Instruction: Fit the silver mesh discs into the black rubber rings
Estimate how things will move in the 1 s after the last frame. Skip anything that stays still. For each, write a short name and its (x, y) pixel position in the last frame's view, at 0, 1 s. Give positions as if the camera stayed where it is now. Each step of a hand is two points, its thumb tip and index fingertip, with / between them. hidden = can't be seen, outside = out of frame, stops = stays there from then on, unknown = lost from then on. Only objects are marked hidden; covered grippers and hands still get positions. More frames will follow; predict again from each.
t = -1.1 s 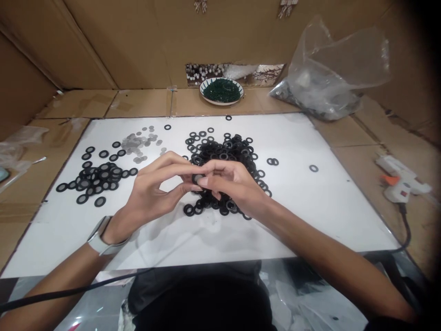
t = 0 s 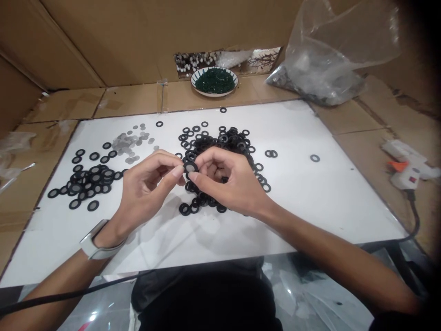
right hand: (183, 181)/(196, 171) (198, 173)/(201, 177)

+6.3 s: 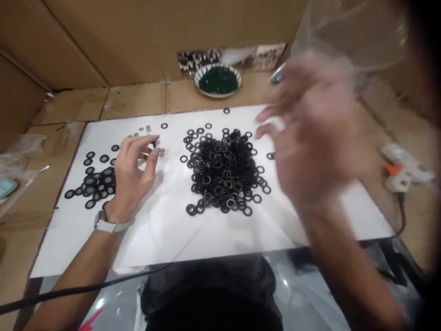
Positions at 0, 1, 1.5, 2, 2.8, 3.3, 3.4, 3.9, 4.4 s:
black rubber ring: (156, 143) (61, 137) (62, 136) (62, 134) (186, 173) (193, 178) (194, 180) (195, 181) (194, 184)
silver mesh disc: hidden hidden hidden (142, 166) (191, 175) (193, 179) (194, 181) stops
left hand: (157, 154)/(159, 140) (67, 140)/(72, 126) unknown
right hand: (259, 112)/(251, 93) (144, 163)/(146, 155) (142, 166)/(146, 159) (141, 162)/(146, 158) (189, 176)/(195, 173) (191, 184)/(195, 177) (191, 185)/(195, 179) (190, 185)/(195, 178) (193, 191)/(200, 185)

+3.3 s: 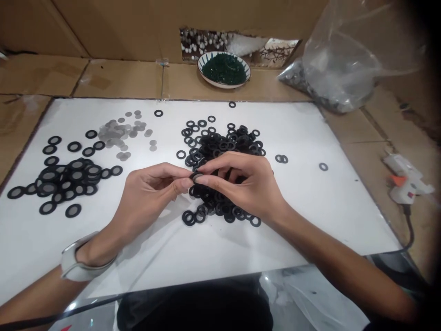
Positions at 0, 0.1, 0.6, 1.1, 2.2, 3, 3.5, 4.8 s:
black rubber ring: (196, 176) (197, 178) (199, 180) (198, 183) (207, 188) (202, 175) (204, 180) (210, 198)
left hand: (196, 181)/(193, 178) (196, 181)/(193, 178) (196, 189)/(193, 179) (194, 188)/(193, 183) (199, 192)/(204, 188) (189, 178)/(193, 179) (190, 180)/(194, 182) (199, 202)/(204, 197)
right hand: (195, 183)/(199, 174) (194, 184)/(199, 177) (195, 185)/(200, 176) (196, 192)/(206, 186) (212, 189)/(210, 191) (196, 180)/(208, 184) (200, 187)/(212, 187) (215, 199)/(216, 203)

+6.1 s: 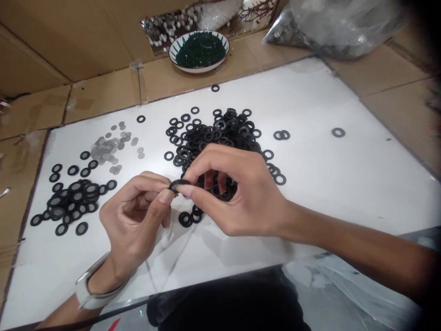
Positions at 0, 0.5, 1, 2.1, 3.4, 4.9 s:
black rubber ring: (179, 186) (193, 197) (180, 191) (183, 192) (185, 197) (188, 195)
silver mesh disc: (179, 188) (180, 191) (180, 194) (183, 194) (186, 200) (188, 197)
left hand: (170, 192)/(172, 194) (183, 207)/(184, 202) (173, 197)/(174, 199) (174, 201)/(177, 200) (176, 201)/(177, 202) (180, 200)/(177, 204)
right hand: (183, 188)/(188, 190) (196, 197)/(197, 200) (167, 207)/(185, 197) (186, 193)/(189, 199) (194, 200)/(198, 210) (197, 200)/(199, 208)

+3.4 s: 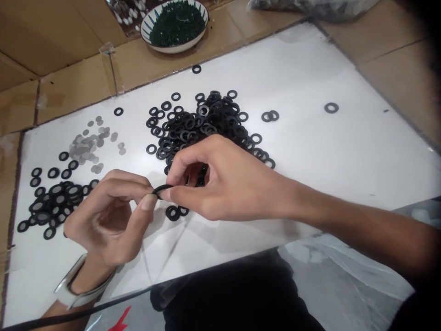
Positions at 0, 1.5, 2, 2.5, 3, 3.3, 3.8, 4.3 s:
black rubber ring: (163, 191) (166, 189) (169, 188) (159, 183) (156, 188) (150, 190) (150, 193) (148, 194)
silver mesh disc: (163, 194) (166, 191) (169, 190) (159, 183) (153, 186) (150, 188) (150, 193) (148, 194)
left hand: (157, 197)/(154, 197) (160, 195)/(157, 199) (162, 193)/(159, 197) (153, 188)/(151, 189) (149, 190)/(148, 185) (141, 192)/(144, 183) (144, 201)/(138, 187) (151, 209)/(132, 190)
right hand: (171, 193)/(175, 203) (175, 194)/(175, 202) (179, 191)/(180, 202) (172, 189)/(171, 184) (170, 188)/(164, 186) (169, 185)/(164, 189) (164, 182)/(167, 191) (168, 179)/(156, 192)

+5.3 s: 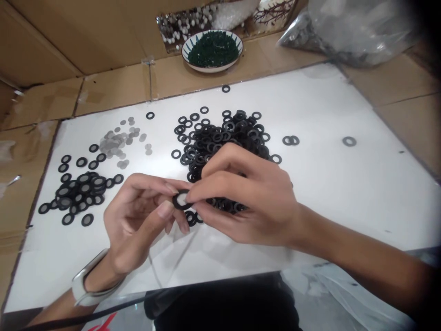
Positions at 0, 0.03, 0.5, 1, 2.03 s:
black rubber ring: (183, 200) (183, 199) (190, 210) (189, 214) (186, 218)
silver mesh disc: (183, 200) (183, 199) (190, 210) (189, 214) (186, 217)
left hand: (169, 205)/(170, 193) (169, 205)/(171, 193) (173, 215)/(183, 196) (188, 225)/(200, 200) (172, 219)/(175, 217)
right hand: (198, 193)/(189, 199) (197, 195)/(189, 201) (198, 209)/(196, 214) (200, 209)/(202, 220) (197, 214)/(198, 216)

